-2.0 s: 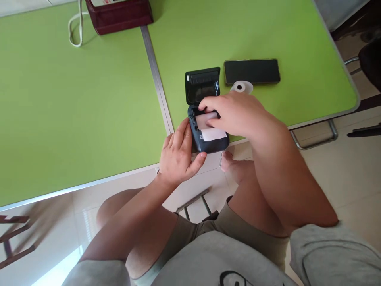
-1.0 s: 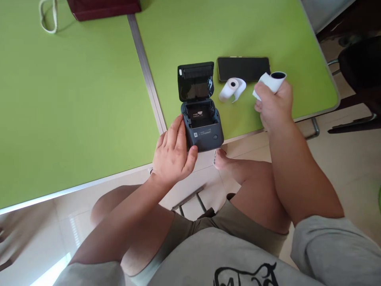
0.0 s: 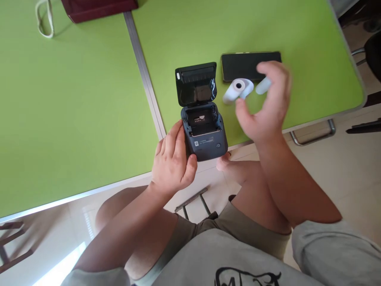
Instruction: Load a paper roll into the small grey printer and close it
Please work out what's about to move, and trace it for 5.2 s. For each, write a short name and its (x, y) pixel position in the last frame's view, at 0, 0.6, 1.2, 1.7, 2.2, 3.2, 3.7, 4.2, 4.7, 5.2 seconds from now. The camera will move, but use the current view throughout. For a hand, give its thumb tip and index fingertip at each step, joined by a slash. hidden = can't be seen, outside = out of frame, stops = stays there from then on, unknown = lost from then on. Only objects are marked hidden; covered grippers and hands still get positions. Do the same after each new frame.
white paper roll with narrow core: (237, 89) (232, 93) (230, 94) (231, 96) (228, 94) (233, 88) (236, 89) (223, 101) (225, 90) (190, 117)
left hand: (196, 155)/(187, 124) (178, 132)/(176, 134) (170, 128)/(166, 137) (168, 125)/(166, 132) (166, 125)/(167, 129) (175, 122)/(176, 122) (172, 117)/(169, 123) (167, 107)/(154, 110) (158, 76)/(147, 115) (178, 101)/(192, 93)
right hand: (246, 97)/(255, 63) (224, 99)/(223, 83) (225, 101)/(227, 92) (224, 102)/(232, 93) (222, 103)/(231, 92) (228, 96)/(238, 87) (226, 99)/(238, 88) (227, 119)/(230, 92) (222, 102)/(231, 87) (182, 124)/(195, 95)

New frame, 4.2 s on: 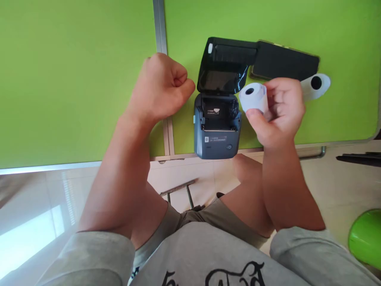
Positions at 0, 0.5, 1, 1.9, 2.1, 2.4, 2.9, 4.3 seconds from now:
white paper roll with narrow core: (253, 98) (253, 84) (218, 107) (214, 96) (226, 98) (240, 103) (242, 97) (219, 127)
left hand: (182, 87)/(167, 86) (188, 39)/(159, 90) (213, 81)/(227, 76) (225, 121)/(224, 79) (252, 102)/(238, 82) (253, 67)/(259, 96) outside/(190, 47) (207, 48)/(216, 74)
right hand: (247, 120)/(259, 90) (245, 98)/(260, 84) (208, 113)/(228, 81) (251, 108)/(255, 126) (237, 119)/(245, 132) (219, 123)/(235, 116) (242, 103)/(239, 90) (237, 138)/(239, 156)

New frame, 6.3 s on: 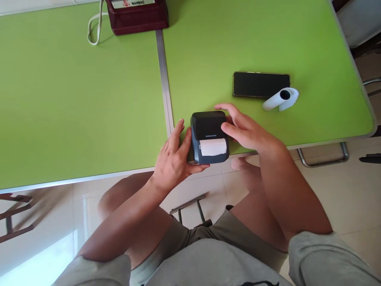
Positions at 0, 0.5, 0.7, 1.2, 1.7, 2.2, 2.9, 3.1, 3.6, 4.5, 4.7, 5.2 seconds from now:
thin white paper roll with wide core: (280, 98) (280, 98) (280, 98) (280, 98) (280, 98) (280, 98) (281, 98) (281, 100) (267, 92) (206, 126) (207, 134) (212, 134)
white paper roll with narrow core: (213, 147) (213, 147) (213, 147) (209, 131) (271, 78) (245, 100) (239, 104) stops
left hand: (210, 167)/(193, 128) (213, 167)/(191, 127) (214, 166)/(193, 128) (212, 166)/(193, 129) (211, 166)/(194, 129) (212, 165)/(193, 127) (212, 164)/(196, 127) (212, 164)/(197, 127) (213, 164)/(196, 128) (214, 165)/(194, 128) (213, 165)/(200, 127) (209, 162)/(211, 141)
right hand: (216, 125)/(211, 111) (218, 118)/(222, 101) (216, 113)/(216, 113) (209, 129)/(210, 127) (278, 65)/(249, 67) (230, 106)/(236, 100) (251, 112)/(250, 94) (252, 114)/(255, 95) (255, 108)/(269, 86) (216, 124)/(217, 135) (221, 139)/(223, 150) (219, 118)/(219, 82)

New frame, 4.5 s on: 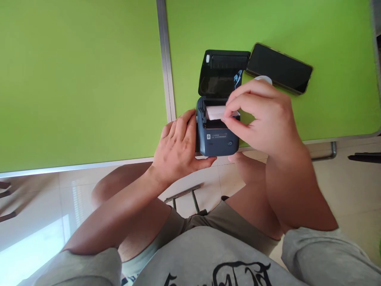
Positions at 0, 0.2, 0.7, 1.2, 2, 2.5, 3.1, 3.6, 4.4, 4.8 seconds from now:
thin white paper roll with wide core: (217, 112) (218, 121) (219, 123) (222, 136) (219, 135) (219, 135) (219, 135) (219, 135) (299, 70) (297, 92)
left hand: (218, 158)/(199, 115) (217, 157)/(207, 114) (212, 154)/(216, 131) (213, 155)/(214, 126) (220, 159)/(197, 107) (217, 162)/(201, 113) (217, 158)/(195, 117) (219, 156)/(193, 111) stops
right hand: (228, 111)/(228, 123) (231, 128)/(234, 141) (231, 104)/(241, 54) (242, 95)/(245, 132) (235, 109)/(248, 131) (236, 108)/(247, 129) (225, 130)/(252, 127) (234, 100)/(249, 109) (297, 85)/(297, 60) (270, 95)/(274, 100)

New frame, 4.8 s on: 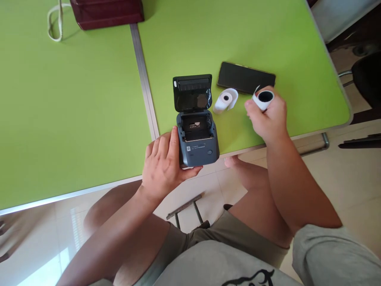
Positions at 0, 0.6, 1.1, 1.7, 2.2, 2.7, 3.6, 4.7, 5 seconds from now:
white paper roll with narrow core: (225, 101) (225, 101) (225, 113) (199, 120) (196, 135) (200, 135) (202, 145) stops
left hand: (203, 164)/(176, 127) (203, 166)/(175, 125) (204, 166)/(176, 127) (205, 168)/(177, 128) (204, 169)/(190, 134) (202, 167)/(197, 144) (205, 167)/(177, 126) (204, 171)/(180, 129) (205, 171)/(181, 129)
right hand: (242, 104)/(247, 107) (232, 106)/(236, 83) (220, 116)/(218, 104) (201, 123)/(197, 123) (201, 142)/(202, 150) (218, 107)/(219, 80) (210, 118)/(204, 107) (203, 140)/(197, 104) (205, 134)/(198, 110)

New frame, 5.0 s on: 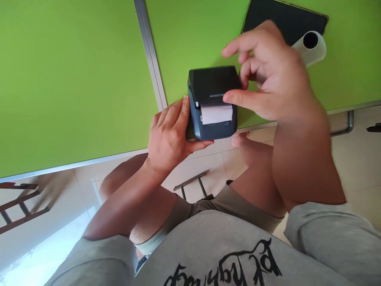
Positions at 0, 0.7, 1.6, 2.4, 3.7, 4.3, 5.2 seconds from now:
thin white paper roll with wide core: (309, 47) (309, 47) (309, 47) (309, 47) (277, 45) (213, 84) (214, 104)
white paper roll with narrow core: (216, 114) (216, 114) (296, 34) (248, 63) (246, 71) stops
left hand: (216, 146)/(190, 97) (216, 144)/(189, 97) (219, 143)/(186, 94) (215, 141)/(184, 93) (218, 143)/(186, 95) (220, 143)/(189, 95) (213, 141)/(210, 112)
right hand: (221, 100)/(217, 63) (219, 67)/(218, 69) outside/(262, 19) (240, 83)/(250, 43) (242, 79)/(251, 27) (217, 92)/(220, 99) (218, 115)/(215, 111)

